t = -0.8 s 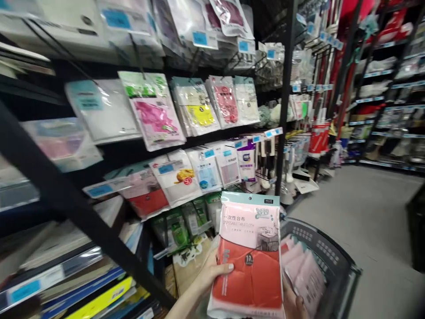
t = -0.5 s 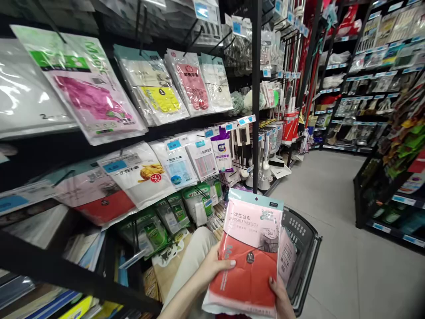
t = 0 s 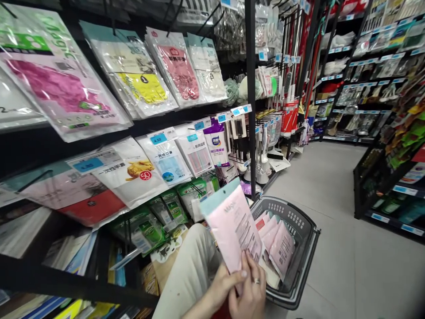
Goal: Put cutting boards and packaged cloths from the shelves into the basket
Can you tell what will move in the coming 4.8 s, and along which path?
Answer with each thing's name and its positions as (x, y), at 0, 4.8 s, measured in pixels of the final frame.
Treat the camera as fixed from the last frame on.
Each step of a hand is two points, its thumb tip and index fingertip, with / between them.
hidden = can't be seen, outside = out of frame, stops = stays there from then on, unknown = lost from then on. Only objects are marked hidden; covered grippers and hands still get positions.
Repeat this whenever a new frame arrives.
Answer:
left hand: (243, 272)/(244, 247) (102, 280)/(117, 247)

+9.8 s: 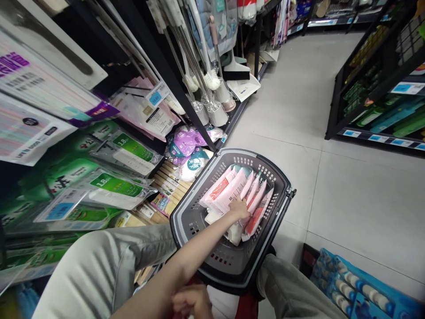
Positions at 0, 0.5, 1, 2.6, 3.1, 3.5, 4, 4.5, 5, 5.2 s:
red and pink tablecloth packet: (232, 191) (233, 214) (233, 214) (233, 214) (243, 216) (253, 227) (247, 228) (251, 234) (250, 228) (251, 226)
gray plastic shopping basket: (231, 217) (241, 230) (248, 239) stops
red and pink tablecloth packet: (219, 188) (219, 188) (219, 188) (219, 188) (219, 188) (219, 188) (232, 205) (243, 216) (244, 213) (248, 215)
left hand: (253, 216)/(244, 201) (253, 237)/(252, 222) (239, 258)/(248, 245) unknown

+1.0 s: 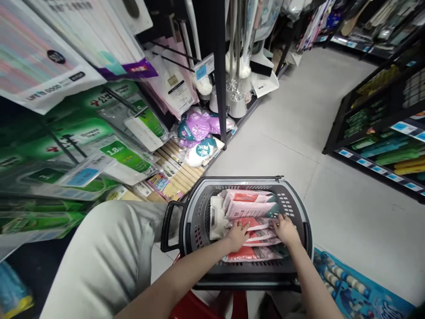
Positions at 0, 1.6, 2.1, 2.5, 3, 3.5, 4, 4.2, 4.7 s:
red and pink tablecloth packet: (251, 209) (251, 209) (266, 211) (266, 221) (260, 221) (263, 228) (264, 222) stops
red and pink tablecloth packet: (248, 197) (248, 197) (248, 197) (248, 197) (269, 201) (272, 212) (272, 210) (272, 211) (275, 215)
right hand: (274, 223)/(275, 221) (261, 228)/(265, 222) (260, 229)/(263, 223) (264, 227)/(266, 223) (258, 220)/(258, 218) (260, 221)/(259, 218) (262, 212)/(261, 209) (259, 214)/(259, 211) (260, 215)/(260, 214)

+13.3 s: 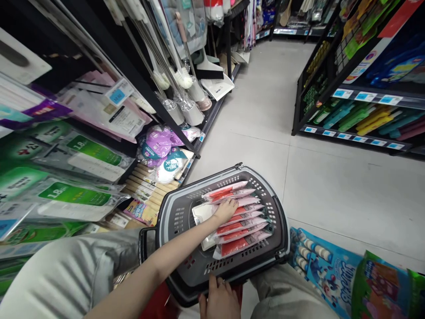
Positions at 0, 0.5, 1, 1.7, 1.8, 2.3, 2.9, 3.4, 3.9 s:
left hand: (232, 209)/(237, 205) (224, 209)/(229, 205) (230, 206)/(237, 200) (232, 196)/(231, 190) (229, 195)/(228, 189) (226, 198)/(227, 198) (229, 201)/(230, 200) (238, 218)/(241, 216) (229, 217)/(234, 215)
right hand: (208, 299)/(209, 277) (208, 297)/(208, 277) (208, 298)/(207, 279) (208, 300)/(207, 278) (208, 301)/(207, 278) (207, 299)/(206, 281) (198, 301)/(199, 282) stops

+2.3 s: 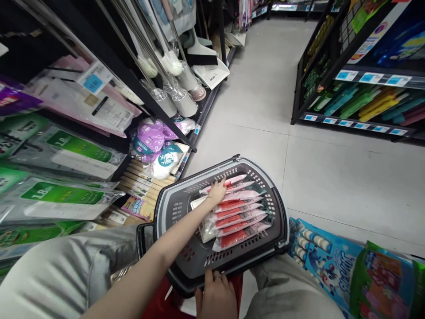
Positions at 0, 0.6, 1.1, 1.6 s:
left hand: (224, 190)/(225, 190) (227, 194)/(228, 193) (236, 211)/(240, 208) (228, 209)/(233, 207)
right hand: (205, 291)/(205, 273) (197, 294)/(198, 274) stops

